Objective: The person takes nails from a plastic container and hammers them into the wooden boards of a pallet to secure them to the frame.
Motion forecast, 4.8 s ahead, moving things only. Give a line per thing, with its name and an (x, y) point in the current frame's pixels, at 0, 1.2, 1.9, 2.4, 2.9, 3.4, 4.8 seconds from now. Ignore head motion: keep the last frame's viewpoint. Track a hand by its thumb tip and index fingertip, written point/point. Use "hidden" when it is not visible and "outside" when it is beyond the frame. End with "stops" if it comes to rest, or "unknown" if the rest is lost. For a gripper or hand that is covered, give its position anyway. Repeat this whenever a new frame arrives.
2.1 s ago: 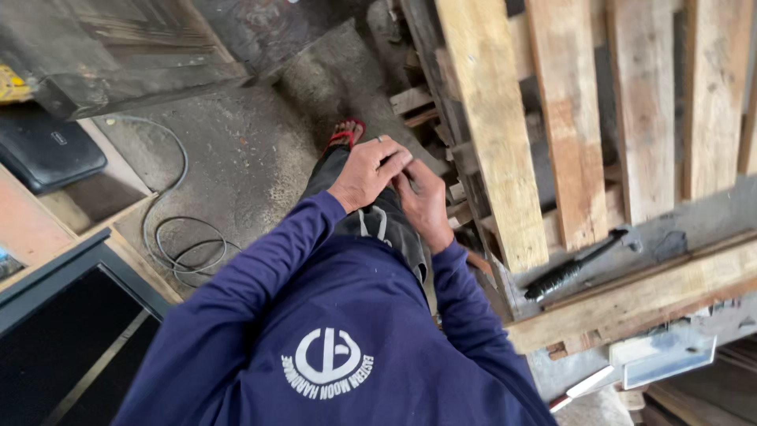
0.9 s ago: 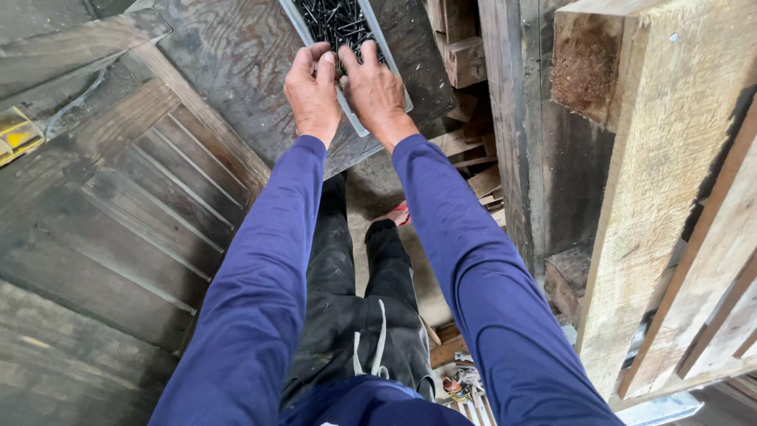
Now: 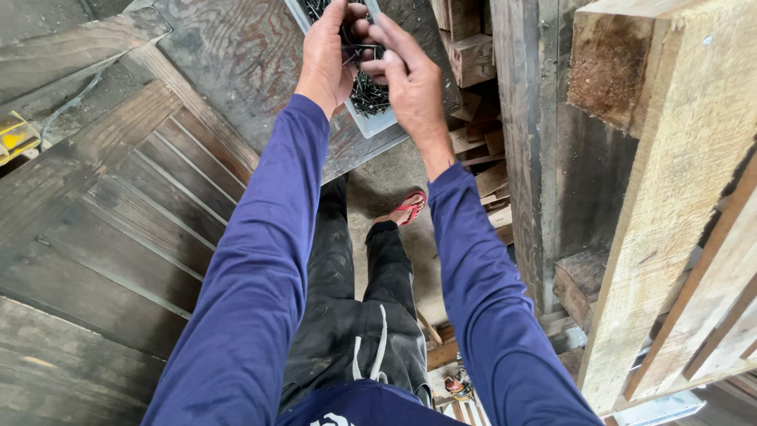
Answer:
claw hammer with black grip: (610, 307) (610, 307) (610, 307) (610, 307) (610, 307) (610, 307) (585, 304)
handful of dark nails: (351, 47) (339, 44) (318, 62) (395, 121) (496, 230) (583, 333) (641, 286)
left hand: outside/(357, 13) (321, 0)/(348, 34) (304, 14)/(317, 19) (369, 62)/(393, 74) (489, 172)/(500, 187) (588, 335)/(590, 328) (640, 292)/(636, 286)
right hand: (388, 56)/(385, 18) (396, 87)/(393, 81) (383, 86)/(382, 79) (417, 145)/(414, 131) (510, 249)/(508, 243) (586, 333)/(587, 330) (575, 327)/(578, 322)

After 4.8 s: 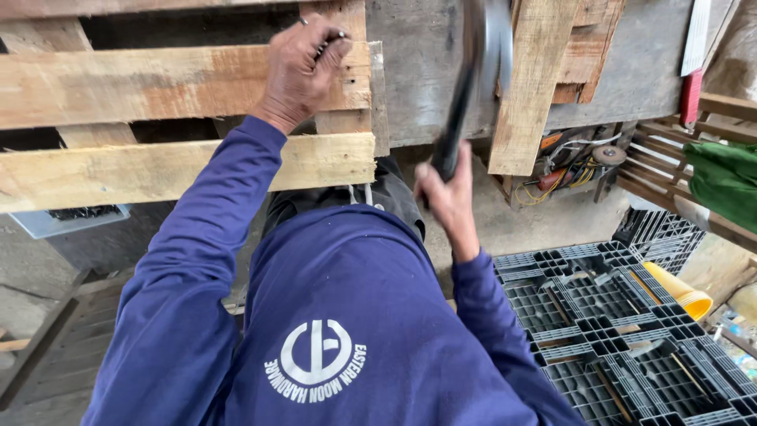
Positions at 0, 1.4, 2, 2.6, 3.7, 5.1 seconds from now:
claw hammer with black grip: (466, 89) (388, 167) (386, 163) (384, 159) (531, 313) (450, 9)
handful of dark nails: (328, 45) (336, 75) (335, 82) (288, 34) (271, 18) hidden
left hand: (351, 43)/(340, 47) (358, 80)/(355, 72) (354, 88)/(356, 79) (305, 19)/(308, 19) outside (306, 13)/outside
right hand: (422, 169)/(437, 148) (375, 201)/(381, 206) (378, 207)/(383, 216) (380, 202)/(384, 211) (420, 264)/(414, 247) outside

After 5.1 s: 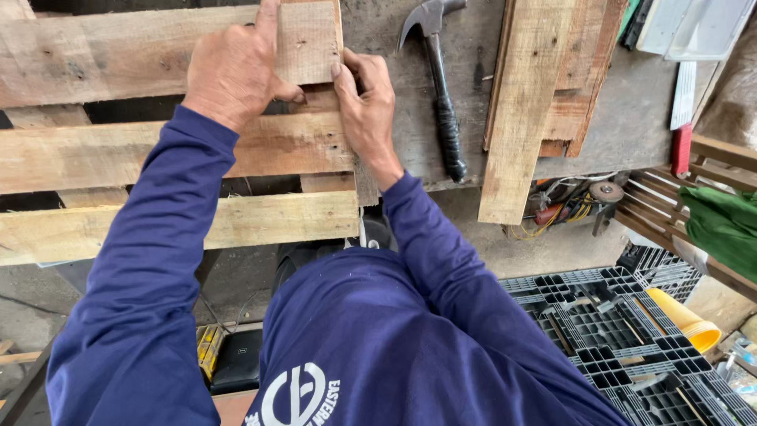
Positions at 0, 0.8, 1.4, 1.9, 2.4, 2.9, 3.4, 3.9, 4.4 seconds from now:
claw hammer with black grip: (440, 85) (440, 85) (440, 85) (441, 72) (389, 140) (368, 149) (376, 142) (384, 121) (506, 200)
handful of dark nails: hidden hidden (252, 50) (270, 76) (282, 67) (297, 29) (312, 31) (323, 37) (269, 11)
left hand: (301, 98)/outside (305, 100)/outside (270, 36)/(269, 44) (257, 31)/(271, 30) (267, 26)/(284, 41) (325, 25)/(318, 20) (334, 30)/(326, 21) (339, 36)/(334, 28) outside
right hand: (337, 73)/(342, 52) (342, 74)/(342, 63) (388, 81)/(386, 65) (427, 115)/(439, 118) (366, 187)/(372, 184) (357, 194)/(372, 175) (366, 182)/(378, 181) (371, 170)/(383, 175) (394, 219)/(400, 196)

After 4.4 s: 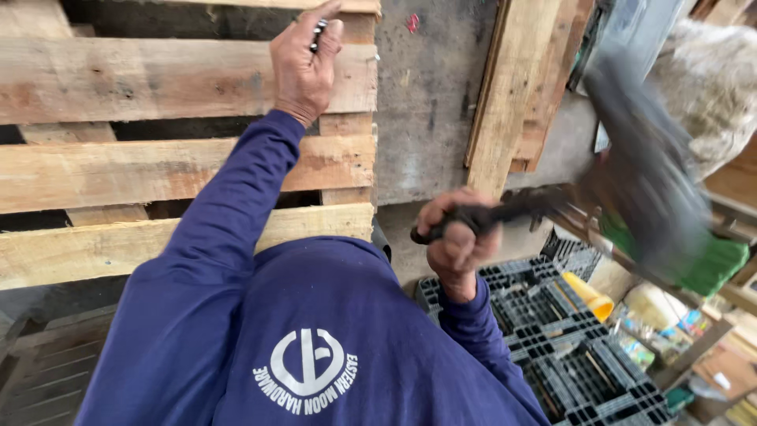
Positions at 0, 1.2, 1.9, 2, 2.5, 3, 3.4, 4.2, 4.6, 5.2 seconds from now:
claw hammer with black grip: (544, 204) (454, 130) (676, 321) (523, 196) (428, 139) (424, 137) (582, 254) (448, 88) (417, 91) (424, 86)
handful of dark nails: (317, 35) (286, 14) (275, 5) outside outside (277, 0) outside outside outside hidden
wide wooden board with dark speckles: (260, 4) (260, 4) (260, 4) (260, 4) (260, 4) (260, 4) (260, 4) (260, 4) (260, 4) outside
left hand: (338, 26)/(337, 8) outside outside outside outside outside outside outside outside outside
right hand: (453, 222)/(447, 202) (434, 173)/(433, 183) (526, 262)/(502, 222) (429, 194)/(431, 180) (414, 176)/(419, 179) (413, 182)/(416, 181) (447, 218)/(444, 201) (434, 132)/(446, 131) (410, 97)/(423, 81) outside

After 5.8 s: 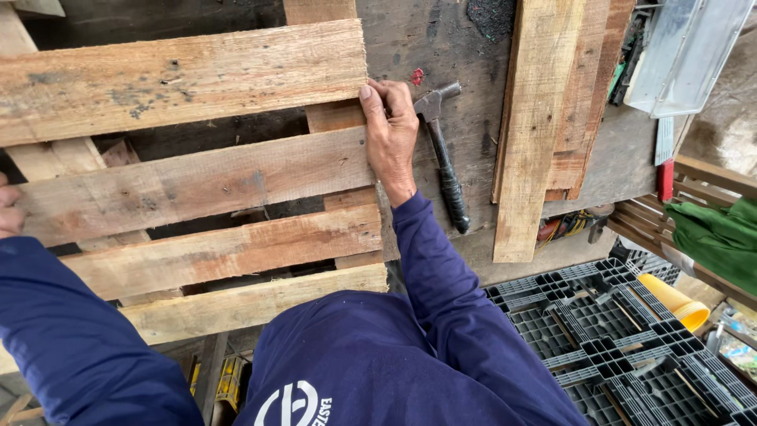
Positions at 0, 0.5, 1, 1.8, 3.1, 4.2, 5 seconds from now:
claw hammer with black grip: (441, 151) (441, 151) (441, 151) (441, 151) (438, 155) (396, 132) (411, 121)
handful of dark nails: hidden hidden hidden (303, 111) (300, 48) hidden (275, 36)
wide wooden board with dark speckles: (160, 80) (172, 78) (163, 77) (169, 73) (143, 94) stops
left hand: outside outside outside (289, 89)/(300, 90) (333, 37)/(334, 45) (350, 56)/(345, 52) (284, 13)/(293, 41)
right hand: (365, 90)/(363, 85) (359, 86)/(359, 76) (361, 86)/(359, 77) (361, 89)/(361, 78) (437, 200)/(459, 193) (389, 190)/(400, 183) (405, 174)/(413, 174)

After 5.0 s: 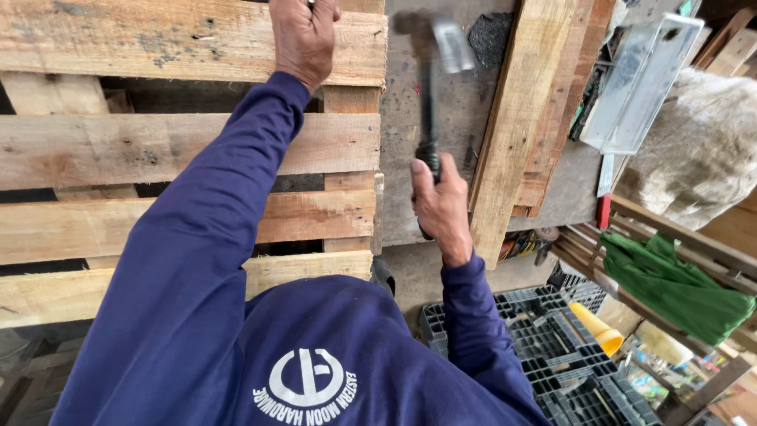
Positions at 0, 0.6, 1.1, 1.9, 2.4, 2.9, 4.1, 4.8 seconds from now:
claw hammer with black grip: (427, 112) (549, 153) (645, 218) (446, 45) (428, 52) (432, 41) (583, 21) (432, 22)
handful of dark nails: (311, 4) hidden hidden hidden outside hidden hidden outside
left hand: outside/(327, 13) outside outside outside outside unknown
right hand: (418, 161)/(422, 162) (490, 197)/(465, 184) (515, 201)/(500, 179) (414, 113)/(420, 118) (397, 117)/(405, 123) (402, 114)/(412, 119) (531, 95)/(501, 106) (404, 88)/(419, 88)

